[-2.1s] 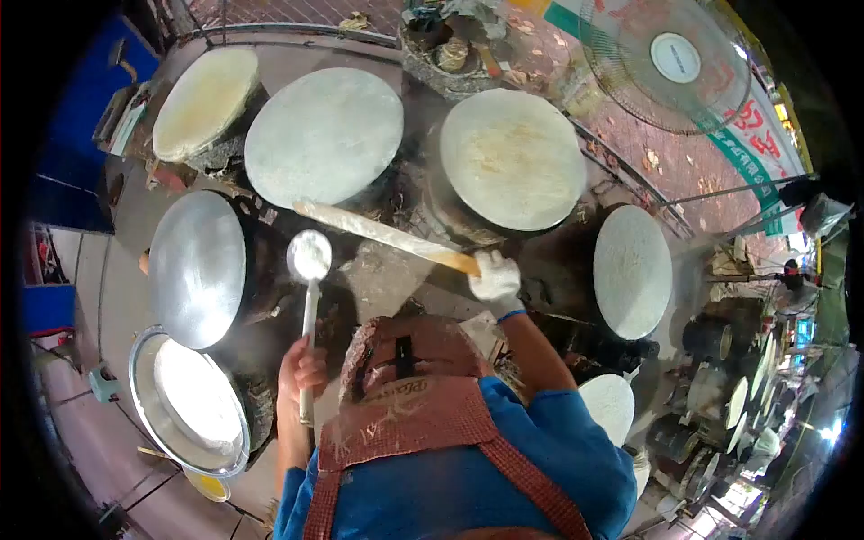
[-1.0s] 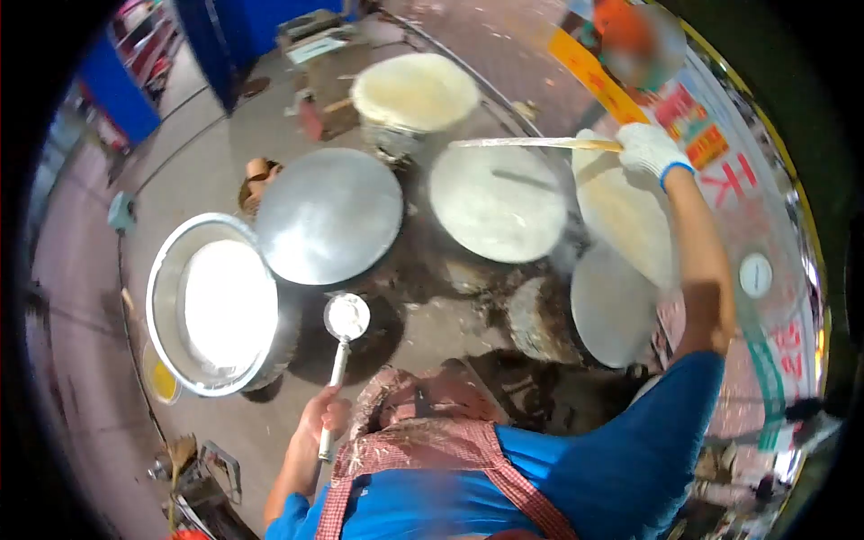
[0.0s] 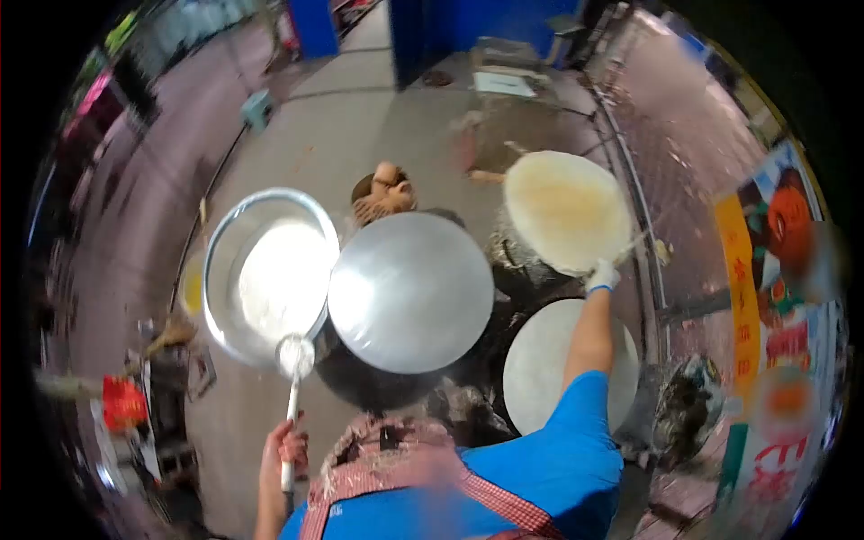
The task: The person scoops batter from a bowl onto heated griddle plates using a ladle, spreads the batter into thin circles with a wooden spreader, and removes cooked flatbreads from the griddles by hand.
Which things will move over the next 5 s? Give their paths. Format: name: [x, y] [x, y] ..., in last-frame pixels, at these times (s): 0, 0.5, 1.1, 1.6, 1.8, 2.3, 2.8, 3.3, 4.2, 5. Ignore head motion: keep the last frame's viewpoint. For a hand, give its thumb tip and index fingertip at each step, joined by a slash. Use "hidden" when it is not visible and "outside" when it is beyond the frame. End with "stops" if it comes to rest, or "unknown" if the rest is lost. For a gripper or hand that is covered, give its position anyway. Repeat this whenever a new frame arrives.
metal ladle with white handle: [294, 393] [227, 346] [249, 327] [155, 285] [70, 252] [152, 280] [306, 335] [384, 260] [284, 313] [260, 351]
long flat wooden spreader: [632, 246] [415, 185] [257, 312] [224, 292] [154, 209] [252, 313] [425, 424] [458, 336] [442, 331] [395, 275]
left hand: [286, 422]/[299, 413] [229, 371]/[235, 369] [250, 335]/[253, 331] [159, 289]/[160, 294] [77, 266]/[81, 262] [154, 314]/[155, 311] [297, 347]/[299, 350] [362, 291]/[376, 262] [261, 351]/[266, 324] [260, 395]/[254, 368]
right hand: [601, 258]/[602, 258] [437, 255]/[453, 249] [270, 328]/[283, 327] [241, 338]/[249, 328] [185, 282]/[192, 266] [273, 387]/[285, 379] [420, 493]/[437, 490] [437, 411]/[449, 399] [410, 358]/[417, 353] [424, 346]/[421, 347]

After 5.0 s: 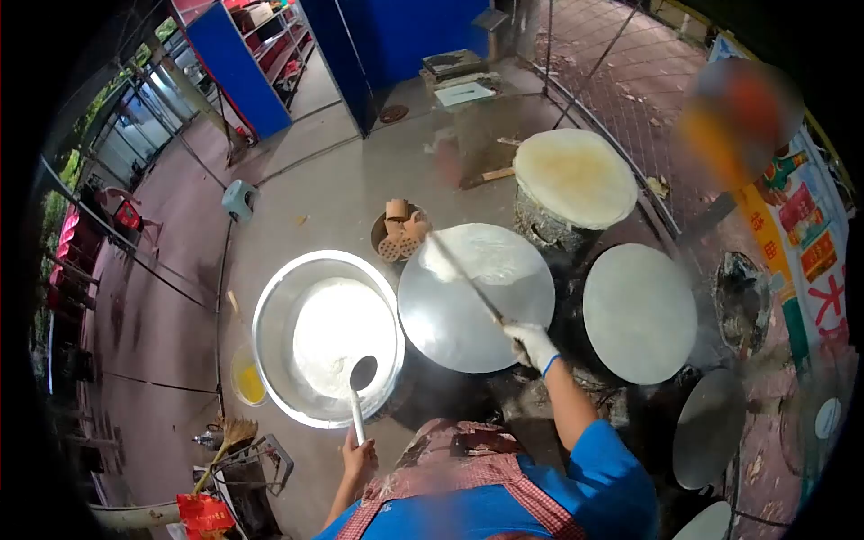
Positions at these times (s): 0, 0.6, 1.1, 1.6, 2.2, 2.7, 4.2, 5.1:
metal ladle with white handle: [356, 402] [350, 434] [352, 439] [351, 456] [332, 459] [304, 458] [367, 451] [340, 443]
long flat wooden spreader: [466, 279] [510, 250] [462, 290] [462, 307] [511, 358] [466, 393] [538, 325] [549, 304]
left hand: [372, 445]/[355, 422] [376, 466]/[355, 449] [377, 470]/[358, 455] [377, 483]/[355, 472] [354, 492]/[341, 477] [313, 497]/[308, 477] [369, 490]/[369, 468] [339, 471]/[337, 474]
right hand: [516, 330]/[513, 333] [535, 294]/[534, 300] [526, 313]/[529, 318] [530, 311]/[531, 315] [578, 370]/[574, 371] [477, 441]/[487, 429] [543, 379]/[548, 373] [543, 362]/[546, 354]

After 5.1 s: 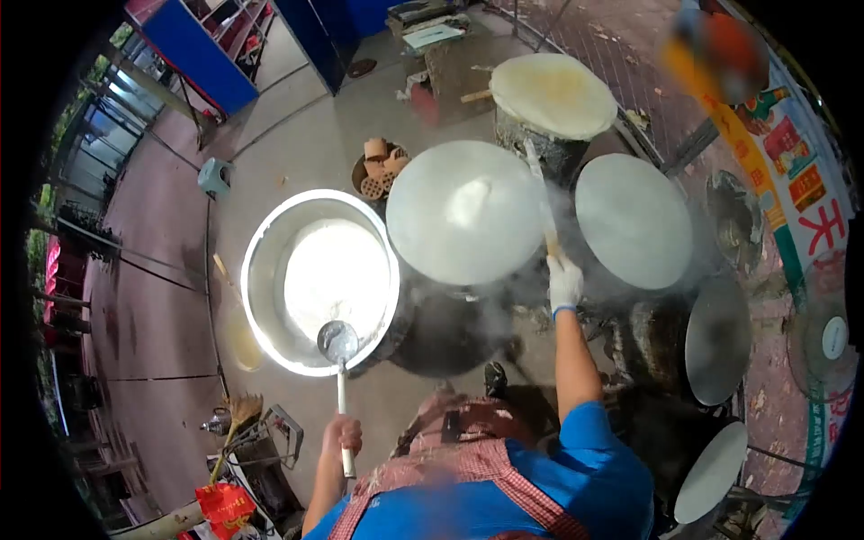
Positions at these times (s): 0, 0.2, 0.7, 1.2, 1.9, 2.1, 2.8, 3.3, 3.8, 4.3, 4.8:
metal ladle with white handle: [342, 378] [347, 355] [415, 265] [354, 352] [305, 339] [309, 322] [86, 325] [202, 349] [448, 371] [745, 355] [753, 323]
long flat wooden spreader: [543, 202] [487, 223] [503, 255] [397, 277] [322, 318] [332, 313] [164, 221] [302, 321] [510, 407] [741, 436] [746, 384]
left hand: [344, 411]/[342, 414] [348, 384]/[345, 391] [437, 284]/[428, 279] [354, 374]/[360, 379] [312, 345]/[310, 342] [313, 327]/[314, 326] [97, 344]/[99, 324] [206, 347]/[202, 363] [442, 370]/[423, 385] [729, 372]/[729, 366] [731, 330]/[749, 317]
right hand: [544, 262]/[546, 256] [528, 265]/[531, 260] [535, 311]/[544, 306] [466, 344]/[469, 323] [341, 325]/[355, 318] [354, 327]/[369, 322] [235, 254]/[233, 228] [356, 358]/[365, 357] [533, 463]/[539, 453] [695, 490]/[704, 487] [718, 426]/[719, 423]

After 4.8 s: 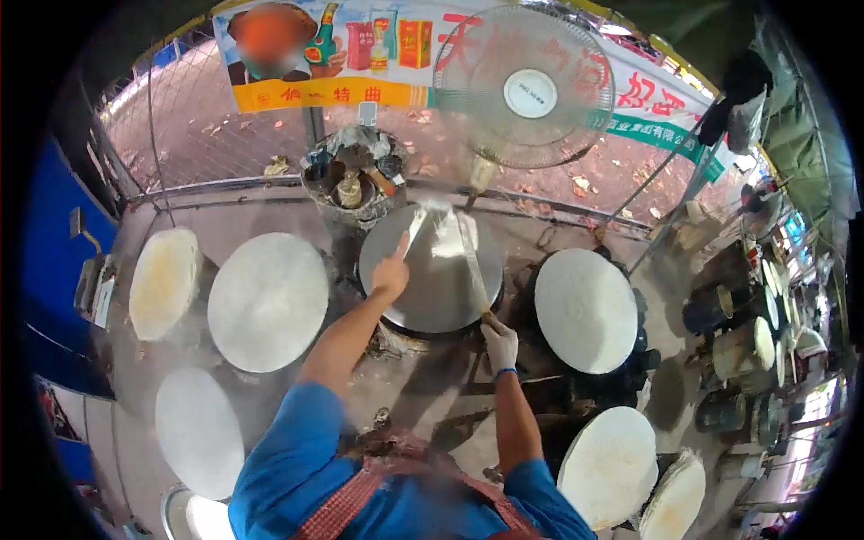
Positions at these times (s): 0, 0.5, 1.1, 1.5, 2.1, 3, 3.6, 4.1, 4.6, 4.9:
metal ladle with white handle: [413, 229] [341, 314] [333, 327] [339, 369] [331, 398] [319, 420] [312, 432] [283, 443] [280, 454] [311, 442]
long flat wooden spreader: [474, 267] [491, 261] [489, 246] [452, 242] [469, 245] [420, 233] [425, 288] [381, 325] [438, 329] [405, 328]
left hand: [400, 264]/[402, 233] [333, 364]/[329, 333] [335, 382]/[323, 352] [352, 413]/[344, 399] [354, 433]/[338, 420] [352, 457]/[334, 442] [341, 469]/[318, 452] [297, 485]/[288, 465] [289, 502]/[289, 487] [311, 493]/[316, 468]
right hand: [496, 326]/[498, 319] [479, 309]/[476, 304] [489, 296]/[485, 294] [487, 285]/[482, 283] [490, 272]/[488, 273] [473, 248]/[478, 252] [496, 278]/[494, 281] [422, 386]/[426, 375] [453, 382]/[457, 378] [444, 377]/[452, 370]

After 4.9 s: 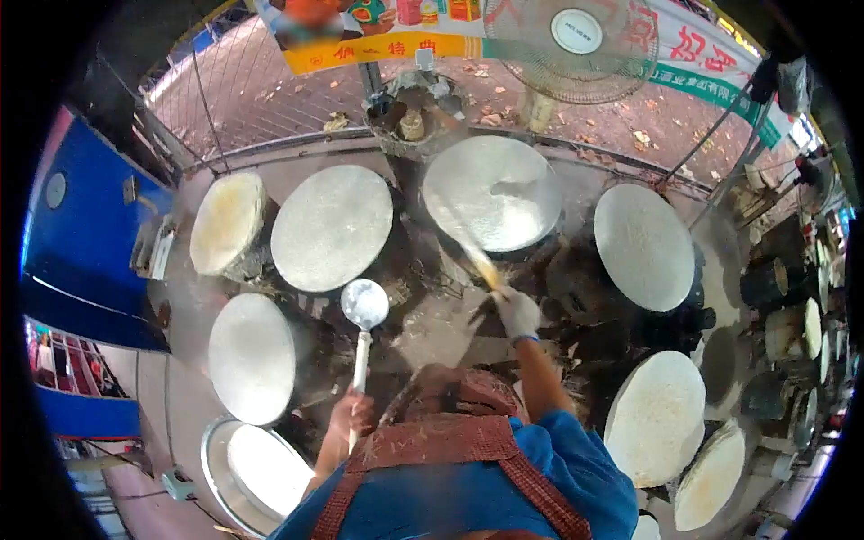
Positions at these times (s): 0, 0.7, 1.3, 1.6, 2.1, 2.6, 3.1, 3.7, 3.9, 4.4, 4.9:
metal ladle with white handle: [363, 346] [395, 336] [378, 327] [386, 299] [465, 217] [448, 288] [498, 412] [506, 426] [499, 415] [553, 443] [569, 434]
long flat wooden spreader: [466, 240] [552, 158] [529, 218] [531, 211] [529, 236] [514, 254] [619, 488] [598, 424] [727, 380] outside [721, 520]
thin round flatbread: [655, 418] [655, 418] [655, 418] [655, 418] [655, 418] [655, 418] [655, 418] [650, 405] [665, 401] [737, 464] [712, 475]
left hand: [355, 399]/[365, 375] [392, 388]/[391, 376] [372, 362]/[380, 348] [381, 329]/[382, 330] [473, 237]/[464, 238] [441, 300]/[453, 306] [480, 414]/[495, 425] [486, 430]/[494, 436] [487, 422]/[489, 426] [535, 445]/[548, 455] [555, 442]/[562, 446]
right hand: [503, 290]/[510, 285] [562, 210]/[561, 206] [547, 257]/[548, 252] [555, 240]/[557, 236] [545, 284]/[552, 280] [522, 340]/[540, 322] [580, 518]/[583, 518] [630, 474]/[633, 472] [711, 454]/[715, 453] [731, 530]/[724, 528] [698, 521]/[693, 521]

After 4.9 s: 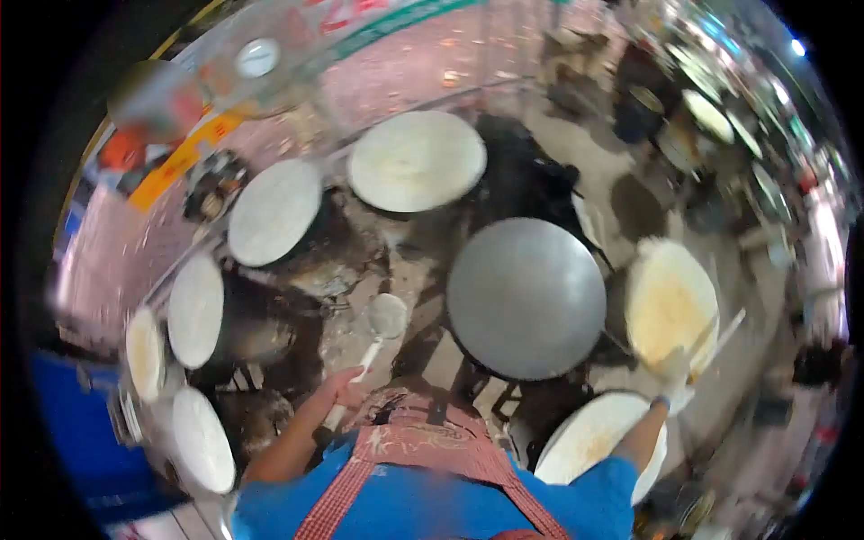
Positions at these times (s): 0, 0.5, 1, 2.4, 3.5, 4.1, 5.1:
metal ladle with white handle: [370, 355] [314, 277] [369, 174] [400, 392] [385, 377] [326, 456] outside
long flat wooden spreader: [715, 346] [424, 208] [403, 189] [576, 394] [783, 369] [653, 328] outside
thin round flatbread: [597, 443] [597, 443] [597, 443] [600, 476] [721, 299] [653, 322] hidden
left hand: [356, 368]/[374, 369] [312, 287]/[309, 296] [376, 179]/[369, 188] [371, 397]/[390, 406] [364, 394]/[379, 394] [334, 470]/[332, 487] outside
right hand: [681, 365]/[680, 368] [442, 271]/[454, 259] [416, 243]/[424, 236] [542, 458]/[558, 460] [742, 368]/[735, 375] [597, 342]/[600, 341] outside/[274, 539]

